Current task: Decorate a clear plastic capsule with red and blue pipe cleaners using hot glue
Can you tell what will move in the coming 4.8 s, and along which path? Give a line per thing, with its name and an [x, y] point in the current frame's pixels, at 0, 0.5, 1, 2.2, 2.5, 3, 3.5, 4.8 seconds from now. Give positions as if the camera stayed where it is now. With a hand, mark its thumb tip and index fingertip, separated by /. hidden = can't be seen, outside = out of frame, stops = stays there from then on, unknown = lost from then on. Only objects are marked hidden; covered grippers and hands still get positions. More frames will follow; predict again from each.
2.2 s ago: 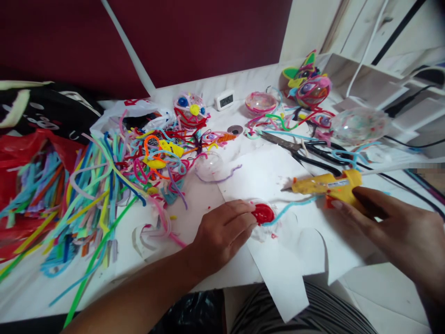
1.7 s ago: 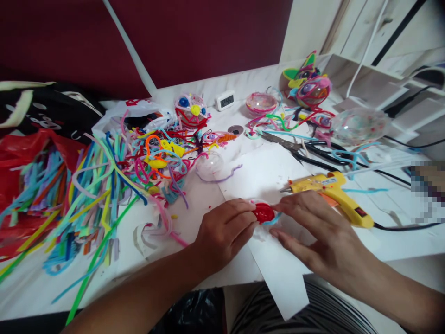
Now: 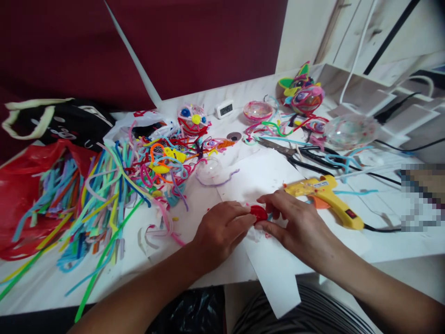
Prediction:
clear capsule half with red pipe cleaner coil: [259, 218] [258, 216] [257, 216] [257, 218] [257, 220] [257, 221] [255, 220] [241, 201]
light blue pipe cleaner: [351, 193] [353, 190] [339, 188] [345, 191] [345, 193] [345, 197] [342, 196] [324, 194]
left hand: [249, 228]/[257, 219] [249, 227]/[259, 227] [250, 235]/[253, 230] [253, 223]/[255, 212] [255, 225]/[256, 216] [252, 225]/[255, 217] [249, 223]/[253, 215] [238, 205]/[241, 193]
right hand: [260, 222]/[259, 206] [269, 222]/[263, 214] [270, 219]/[264, 212] [263, 221]/[260, 214] [261, 221]/[257, 212] [262, 223]/[257, 213] [261, 223]/[258, 212] [249, 203]/[245, 193]

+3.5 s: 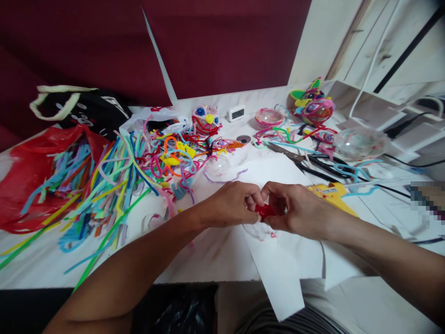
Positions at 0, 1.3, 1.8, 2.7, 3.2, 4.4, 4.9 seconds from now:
clear capsule half with red pipe cleaner coil: [263, 216] [249, 197] stops
light blue pipe cleaner: [356, 194] [341, 195] [339, 195] [332, 193] [332, 192] [336, 195] [334, 196]
left hand: [256, 218]/[261, 211] [246, 201]/[249, 189] [246, 200]/[250, 191] [245, 200]/[248, 192] [244, 200]/[248, 193] [246, 200]/[249, 188] [244, 200]/[252, 193]
right hand: [269, 220]/[266, 209] [257, 199]/[254, 190] [256, 199]/[254, 191] [267, 209]/[254, 206] [265, 206]/[253, 204] [266, 212]/[252, 206] [265, 210]/[252, 210]

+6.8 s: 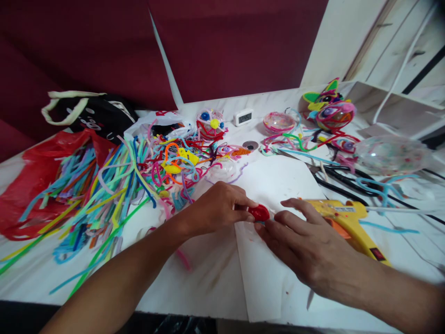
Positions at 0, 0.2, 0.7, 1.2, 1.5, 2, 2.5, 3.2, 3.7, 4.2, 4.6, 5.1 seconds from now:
yellow hot glue gun: [346, 217] [346, 217] [346, 217] [346, 217] [347, 222] [344, 219] [362, 190] [375, 193] stops
light blue pipe cleaner: [379, 227] [380, 228] [385, 230] [412, 242] [347, 226] stops
white paper sheet: [273, 254] [273, 254] [273, 254] [273, 254] [273, 254] [273, 254] [273, 254] [273, 254] [290, 237] [292, 241] [289, 240] [286, 240]
left hand: [254, 218]/[264, 212] [255, 218]/[261, 212] [257, 221]/[260, 214] [257, 220]/[262, 211] [257, 219]/[262, 208] [261, 218]/[263, 205] [263, 217]/[266, 204] [260, 216]/[264, 204] stops
right hand: [274, 237]/[257, 232] [274, 237]/[257, 233] [281, 224]/[279, 224] [282, 219]/[284, 225] [336, 213]/[327, 201] [347, 228]/[358, 206] [372, 203]/[379, 187] [341, 258]/[335, 240] [329, 289]/[329, 254] [308, 288]/[290, 255] [263, 316]/[251, 274] [247, 311]/[244, 271]

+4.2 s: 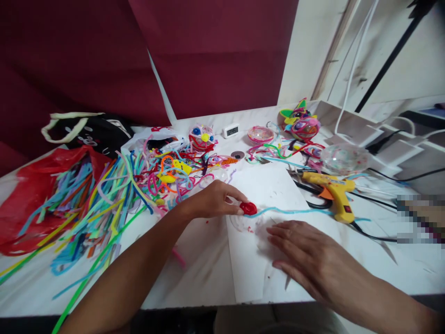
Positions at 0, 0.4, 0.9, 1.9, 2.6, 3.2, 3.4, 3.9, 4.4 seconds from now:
white paper sheet: [268, 230] [269, 233] [267, 233] [262, 237] stops
left hand: [245, 214]/[250, 204] [244, 214]/[250, 204] [243, 212]/[250, 204] [242, 213]/[250, 205] [239, 213]/[249, 207] [241, 215]/[242, 205] [239, 213]/[241, 206] [239, 214]/[243, 205] [239, 214]/[242, 209]
right hand: [278, 264]/[266, 242] [248, 296]/[238, 264] [234, 293]/[232, 261] [249, 214]/[250, 208] [249, 216]/[250, 205] [250, 216]/[249, 208] [250, 215]/[249, 208] [249, 215]/[246, 208] [246, 219]/[245, 213]

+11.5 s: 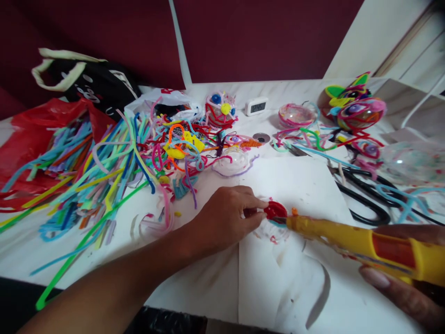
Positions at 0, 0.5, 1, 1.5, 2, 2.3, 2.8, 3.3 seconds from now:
yellow hot glue gun: hidden [391, 197] [369, 194] [347, 192] [348, 196] stops
clear capsule half with red pipe cleaner coil: [273, 217] [276, 219] [280, 220] [281, 220] [277, 219] [278, 218] [283, 219] [281, 219]
light blue pipe cleaner: [337, 234] [337, 234] [337, 234] [337, 234] [442, 278] [441, 275] outside outside

